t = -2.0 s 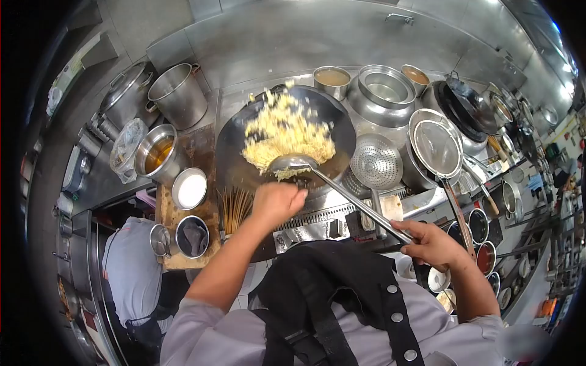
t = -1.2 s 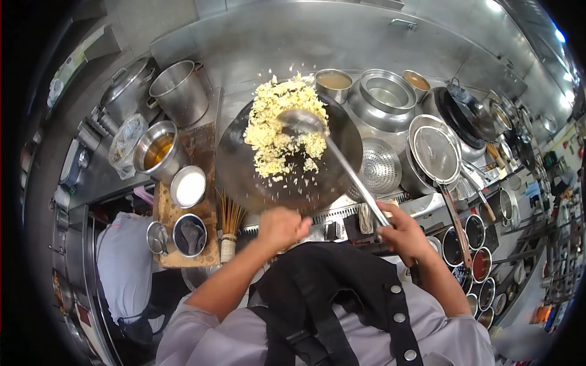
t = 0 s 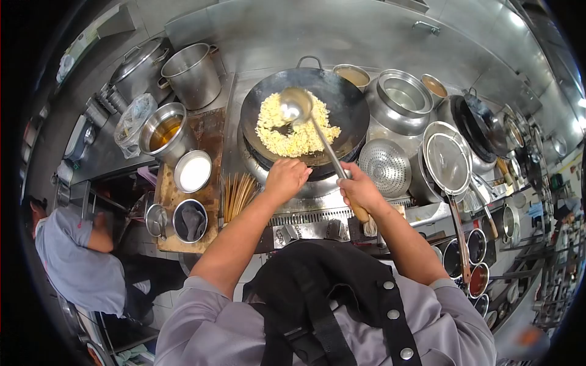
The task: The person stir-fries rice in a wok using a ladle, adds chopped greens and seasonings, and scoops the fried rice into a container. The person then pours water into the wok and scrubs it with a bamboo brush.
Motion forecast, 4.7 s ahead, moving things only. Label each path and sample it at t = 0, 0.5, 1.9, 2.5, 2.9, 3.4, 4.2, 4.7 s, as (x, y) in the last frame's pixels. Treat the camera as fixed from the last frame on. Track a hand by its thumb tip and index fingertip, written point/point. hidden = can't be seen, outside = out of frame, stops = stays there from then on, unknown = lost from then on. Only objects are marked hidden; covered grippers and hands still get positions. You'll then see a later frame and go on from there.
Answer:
black wok with fried rice: (305, 117) (306, 118) (303, 147) (301, 147) (298, 123) (300, 122) (301, 118) (302, 128)
steel ladle with wooden handle: (328, 150) (319, 158) (344, 167) (370, 164) (318, 160) (325, 151) (342, 129) (343, 191)
left hand: (310, 168)/(302, 170) (309, 167)/(298, 173) (317, 224)/(304, 227) (314, 214)/(299, 218) (315, 170)/(303, 174) (314, 170)/(304, 173) (313, 168)/(302, 172) (318, 175)/(306, 181)
right hand: (339, 180)/(339, 164) (344, 191)/(337, 168) (370, 217)/(367, 193) (386, 224)/(391, 196) (325, 198)/(331, 174) (335, 188)/(336, 170) (347, 165)/(349, 151) (388, 240)/(375, 211)

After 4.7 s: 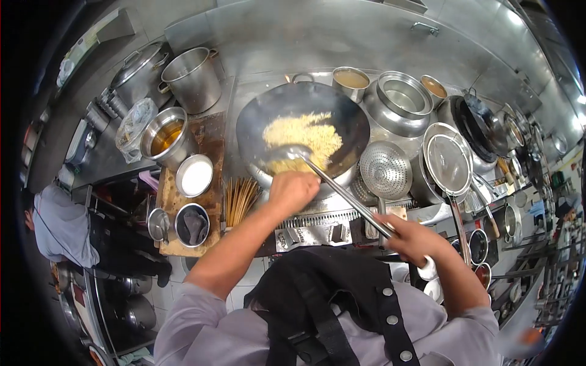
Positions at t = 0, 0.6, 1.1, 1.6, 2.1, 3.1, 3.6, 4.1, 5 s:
steel ladle with wooden handle: (344, 194) (358, 209) (366, 203) (361, 195) (344, 186) (325, 155) (356, 133) (355, 188) (340, 189)
right hand: (390, 242)/(377, 214) (403, 264)/(396, 237) (405, 252)/(399, 227) (401, 246)/(395, 220) (362, 244)/(368, 222) (335, 191)/(335, 171) (359, 167)/(363, 150) (407, 235)/(398, 211) (384, 253)/(369, 252)

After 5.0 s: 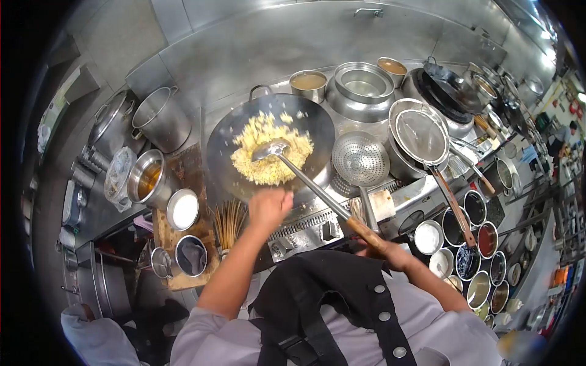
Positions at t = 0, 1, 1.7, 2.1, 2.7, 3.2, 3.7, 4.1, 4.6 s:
black wok with fried rice: (270, 149) (268, 144) (260, 156) (260, 163) (257, 156) (302, 221) (340, 256) (349, 260) (339, 258)
steel ladle with wooden handle: (316, 188) (304, 180) (330, 206) (327, 180) (378, 207) (386, 237) stops
left hand: (292, 194)/(280, 202) (290, 180)/(281, 189) (288, 200)/(276, 208) (287, 217)/(275, 222) (286, 198)/(279, 203) (328, 274)/(316, 279) (340, 288)/(326, 285) (344, 289)/(328, 281) (342, 285)/(326, 278)
right hand: (372, 238)/(359, 241) (338, 226)/(333, 201) (395, 254)/(381, 227) (358, 248)/(357, 221) (380, 259)/(390, 240) (404, 298)/(408, 290) outside outside outside

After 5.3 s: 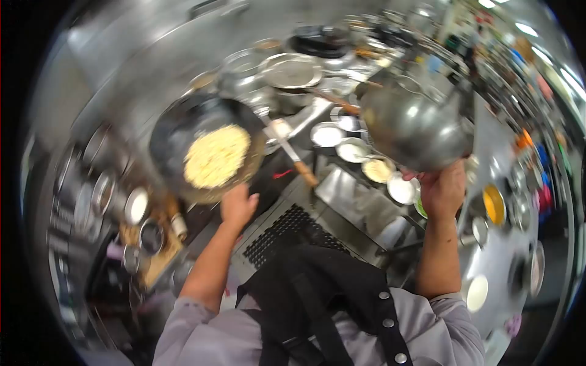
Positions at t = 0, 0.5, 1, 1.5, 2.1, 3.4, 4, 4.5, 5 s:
black wok with fried rice: (207, 148) (199, 152) (211, 147) (217, 148) (219, 151) (215, 156) (224, 161) stops
small steel bowl: (417, 124) (185, 82) (318, 200) (278, 202) stops
right hand: (452, 151)/(426, 147) (227, 79)/(207, 106) (355, 197)/(345, 201) (346, 325)/(348, 325) (339, 263)/(342, 262) (341, 298)/(344, 297) (349, 316)/(353, 313) (347, 319)/(348, 317) (389, 331)/(393, 327)

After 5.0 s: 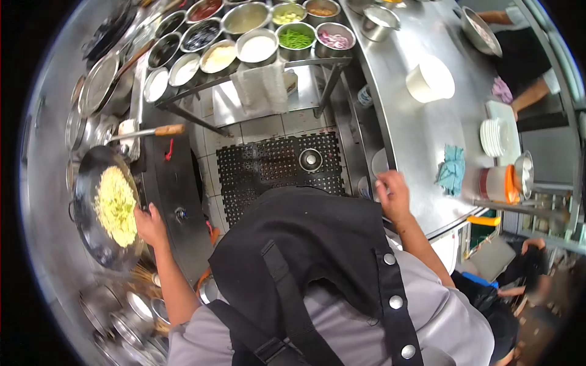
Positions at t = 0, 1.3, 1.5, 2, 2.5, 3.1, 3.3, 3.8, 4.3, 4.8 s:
left hand: (151, 202)/(139, 202) (153, 204)/(138, 201) (152, 204)/(137, 200) (152, 204)/(138, 200) (152, 204)/(138, 201) (152, 203)/(137, 200) (152, 202)/(137, 198) (147, 196)/(136, 197) (142, 185)/(139, 194) (140, 185)/(135, 191)
right hand: (379, 182)/(379, 175) (391, 175)/(400, 158) stops

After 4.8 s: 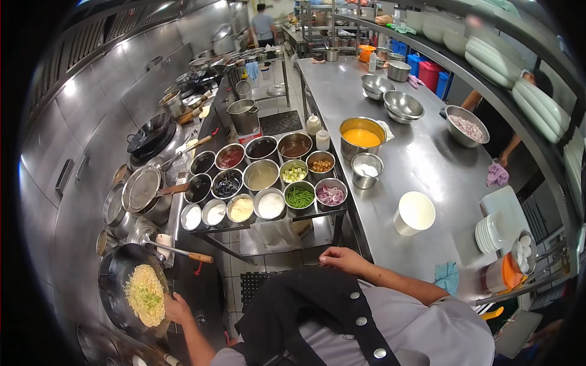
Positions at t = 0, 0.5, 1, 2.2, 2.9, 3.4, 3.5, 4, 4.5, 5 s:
black wok with fried rice: (136, 292) (134, 289) (130, 291) (132, 279) (139, 285) (137, 278) (136, 279) (136, 289) (133, 299) (131, 307)
plastic squeeze bottle of dark sauce: (313, 125) (313, 125) (313, 125) (313, 125) (313, 125) (312, 125) (313, 126) (283, 56) (166, 237) (143, 285)
left hand: (174, 291)/(169, 293) (171, 291)/(168, 293) (174, 293)/(166, 289) (172, 293)/(173, 300) (176, 294)/(172, 296) (189, 302)/(164, 293) (190, 302)/(164, 295) (187, 301)/(163, 296) (183, 305)/(162, 298) (183, 310)/(160, 301)
right hand: (320, 258)/(319, 259) (336, 306)/(338, 304) (324, 305)/(326, 303) (258, 273)/(260, 273) (303, 219)/(303, 216) (308, 128)/(311, 115) (311, 129)/(312, 113) (279, 58)/(280, 47) (181, 241)/(163, 224) (155, 287)/(145, 273)

